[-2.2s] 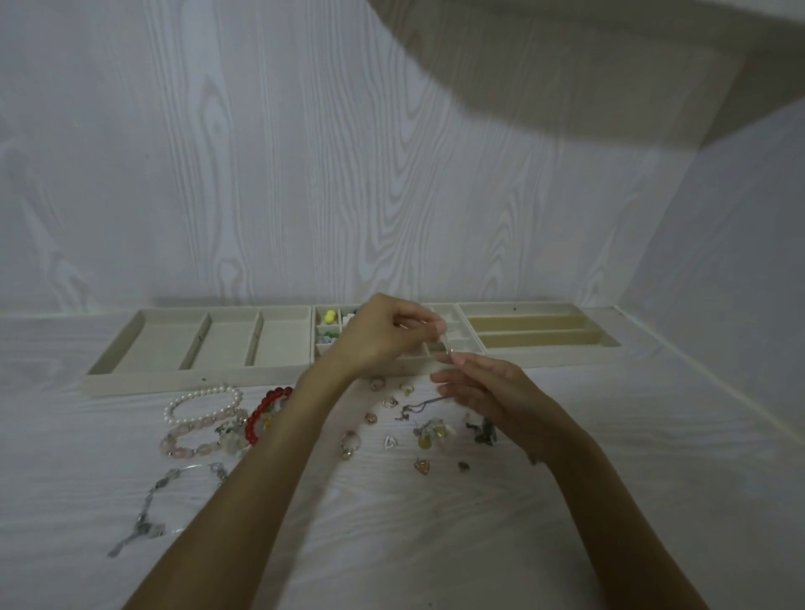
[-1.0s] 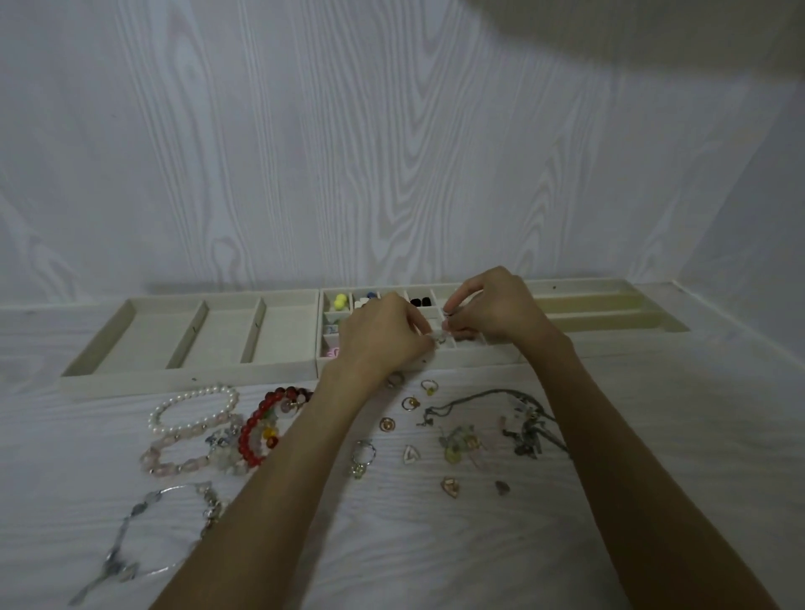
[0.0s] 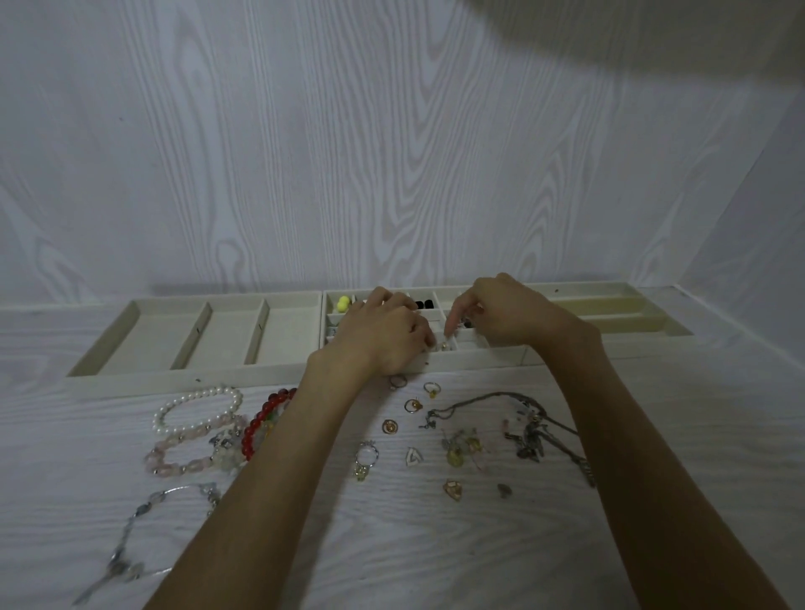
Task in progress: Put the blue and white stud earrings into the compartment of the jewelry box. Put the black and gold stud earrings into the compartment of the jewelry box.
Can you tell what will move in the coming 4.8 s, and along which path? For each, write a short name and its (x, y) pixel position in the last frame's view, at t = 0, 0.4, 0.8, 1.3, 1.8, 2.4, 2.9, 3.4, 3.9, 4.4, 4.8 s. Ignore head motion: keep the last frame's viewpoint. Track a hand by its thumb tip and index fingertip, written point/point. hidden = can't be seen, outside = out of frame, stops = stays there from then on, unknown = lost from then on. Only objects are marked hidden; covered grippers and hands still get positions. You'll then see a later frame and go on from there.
pale silver crystal earring: (460, 438) (460, 438) (460, 438) (460, 438) (460, 438) (478, 376) (480, 293) (456, 288) (466, 296) (478, 321) (470, 327)
left hand: (421, 320)/(436, 336) (425, 323)/(438, 336) (418, 310)/(434, 311) (420, 405)/(439, 404) (420, 420)/(441, 415) (438, 376)/(455, 358) (470, 295)/(476, 296) (447, 283)/(453, 276) (464, 295)/(461, 284) (478, 326)/(476, 319) (474, 341)/(464, 324)
right hand: (472, 313)/(443, 336) (454, 323)/(432, 344) (477, 333)/(455, 347) (477, 412)/(479, 415) (489, 441)/(486, 430) (496, 382)/(489, 375) (491, 292)/(489, 291) (464, 294)/(463, 293) (471, 297)/(466, 286) (477, 319)/(479, 310) (479, 328)/(475, 324)

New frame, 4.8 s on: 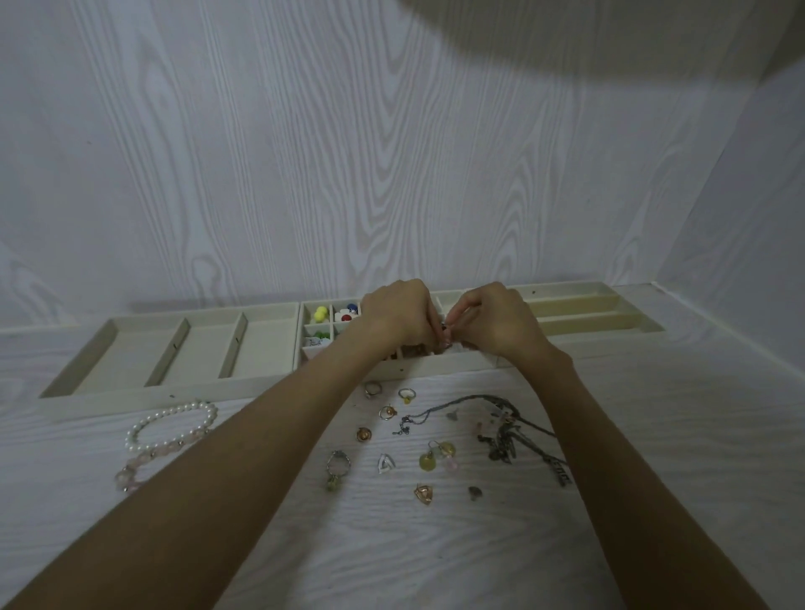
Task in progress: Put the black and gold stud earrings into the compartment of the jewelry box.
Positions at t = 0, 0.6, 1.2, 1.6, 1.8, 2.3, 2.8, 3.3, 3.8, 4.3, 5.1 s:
pale silver crystal earring: (445, 332) (432, 341) (417, 352) stops
pink and silver stud earring: (485, 429) (485, 429) (485, 429) (485, 429) (487, 426) (464, 398) (418, 315) (413, 337) (415, 344) (417, 348) (420, 348)
left hand: (448, 345)/(440, 329) (446, 342)/(435, 323) (411, 405)/(414, 399) (433, 436)/(447, 429) (426, 414)/(444, 412) (460, 372)/(466, 368) (404, 314)/(405, 314) (406, 334)/(401, 333) (412, 340)/(403, 337) (414, 343)/(408, 342) (410, 337)/(427, 345)
right hand: (452, 332)/(447, 329) (493, 313)/(462, 322) (474, 380)/(458, 386) (483, 406)/(492, 409) (483, 403)/(485, 405) (468, 380)/(454, 377) (428, 322)/(423, 312) (415, 334)/(420, 324) (415, 342)/(424, 333) (450, 318)/(415, 336) (451, 318)/(402, 332)

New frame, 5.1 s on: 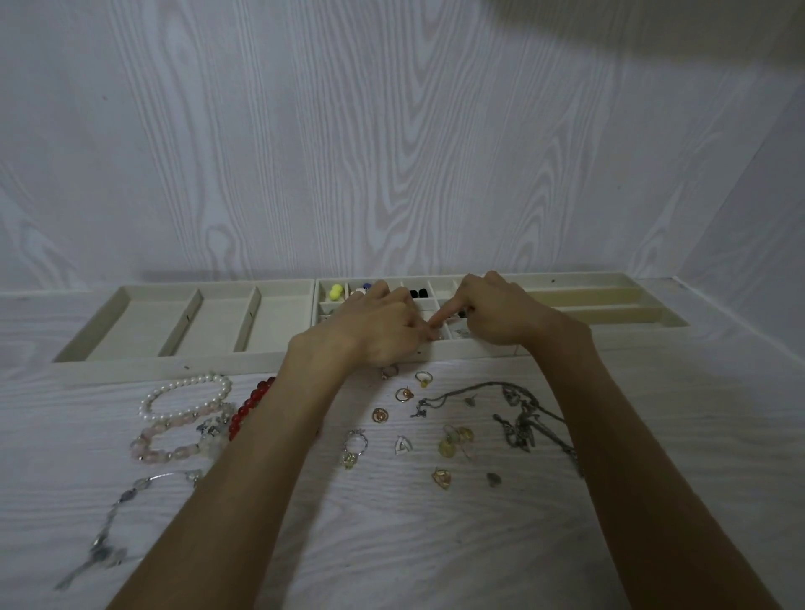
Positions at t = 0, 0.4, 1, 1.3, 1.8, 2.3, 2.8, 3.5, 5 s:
pink and silver stud earring: (439, 332) (461, 332) stops
pink and silver stud earring: (464, 448) (464, 448) (464, 448) (464, 448) (470, 417) (481, 299) (479, 325) (470, 328) (473, 333)
left hand: (430, 320)/(446, 329) (426, 305)/(436, 321) (416, 294)/(431, 295) (428, 364)/(450, 366) (457, 420)/(474, 413) (466, 290)/(469, 297) (462, 304)/(456, 313) (455, 309)/(457, 311) (448, 314)/(457, 330)
right hand: (472, 302)/(420, 315) (477, 293)/(433, 310) (477, 287)/(446, 304) (464, 424)/(459, 413) (472, 414)/(469, 416) (489, 298)/(488, 299) (473, 323)/(485, 327) (506, 313)/(471, 318) (504, 297)/(467, 322)

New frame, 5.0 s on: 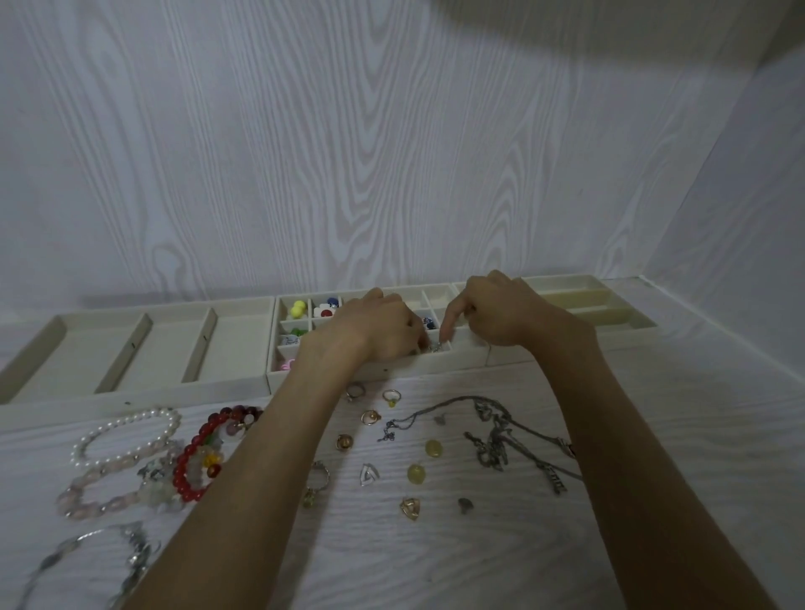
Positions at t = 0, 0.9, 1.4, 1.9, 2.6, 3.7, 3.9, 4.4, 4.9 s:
black and gold stud earring: (434, 448) (434, 447) (423, 371) (409, 385) (370, 310) (388, 326) stops
left hand: (415, 327)/(427, 343) (380, 396)/(399, 392) (413, 397)/(425, 392) (408, 392)/(406, 399) (371, 304)/(366, 309) (279, 331)/(283, 304) stops
right hand: (472, 307)/(436, 334) (422, 446)/(428, 440) (421, 364)/(425, 383) (410, 371)/(398, 379) (371, 305)/(370, 300) (388, 309)/(385, 312) (383, 309)/(380, 313) (388, 319)/(389, 316) (385, 313)/(386, 313)

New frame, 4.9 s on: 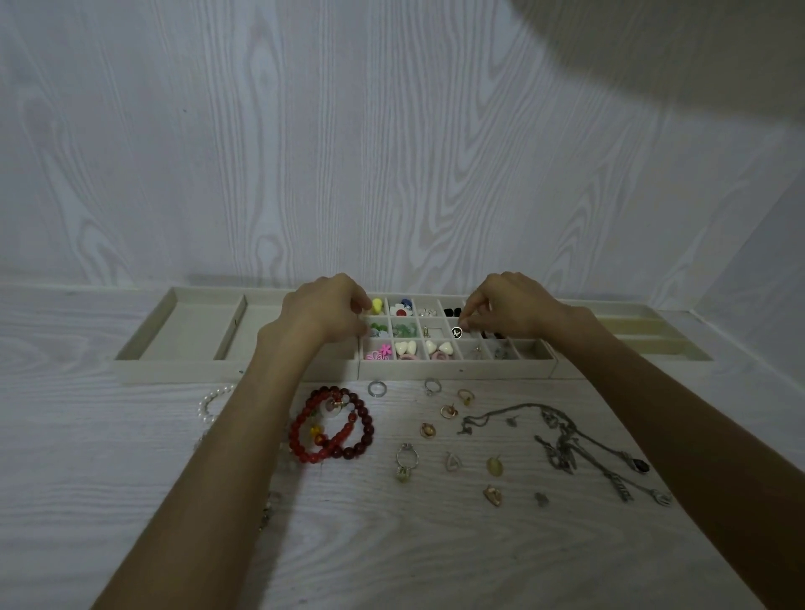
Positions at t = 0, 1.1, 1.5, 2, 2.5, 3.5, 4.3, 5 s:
black and gold stud earring: (494, 465) (511, 374) (506, 373) (517, 364) (500, 303) (465, 332) stops
left hand: (368, 324)/(370, 300) (467, 412)/(482, 392) (504, 382)/(506, 362) (518, 359)/(515, 353) (497, 304)/(501, 299) (466, 322)/(450, 311) (460, 327)/(444, 304) (465, 315)/(466, 320)
right hand: (459, 319)/(457, 319) (516, 369)/(504, 381) (503, 370)/(500, 384) (527, 348)/(498, 371) (499, 303)/(498, 302) (470, 323)/(466, 327) (464, 326)/(464, 315) (501, 308)/(469, 326)

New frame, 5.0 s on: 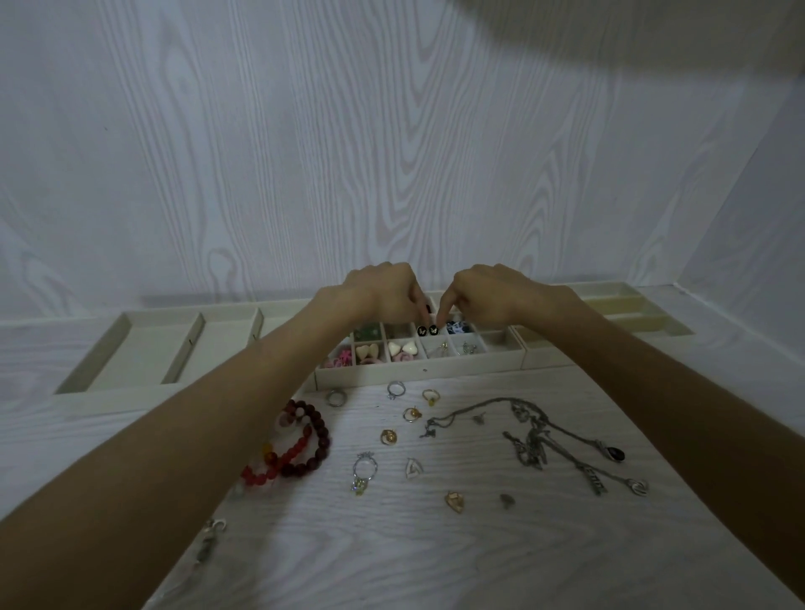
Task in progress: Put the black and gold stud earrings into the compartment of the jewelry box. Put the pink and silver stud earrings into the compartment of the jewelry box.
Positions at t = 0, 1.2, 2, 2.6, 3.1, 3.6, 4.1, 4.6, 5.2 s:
round rose-gold earring: (389, 436) (389, 436) (388, 394) (396, 379) (392, 394) (422, 359) (447, 279) (445, 303) hidden
left hand: (427, 311)/(431, 317) (383, 345)/(402, 341) (365, 378)/(383, 388) (392, 391)/(402, 385) (390, 395)/(392, 398) (415, 360)/(430, 354) (329, 302)/(326, 293) (326, 297)/(325, 292) (326, 301)/(324, 285)
right hand: (465, 301)/(434, 322) (448, 365)/(423, 370) (391, 389)/(383, 381) (406, 379)/(399, 362) (396, 396)/(389, 383) (422, 361)/(420, 347) (447, 272)/(444, 270) (442, 297)/(439, 296) (439, 302)/(437, 303)

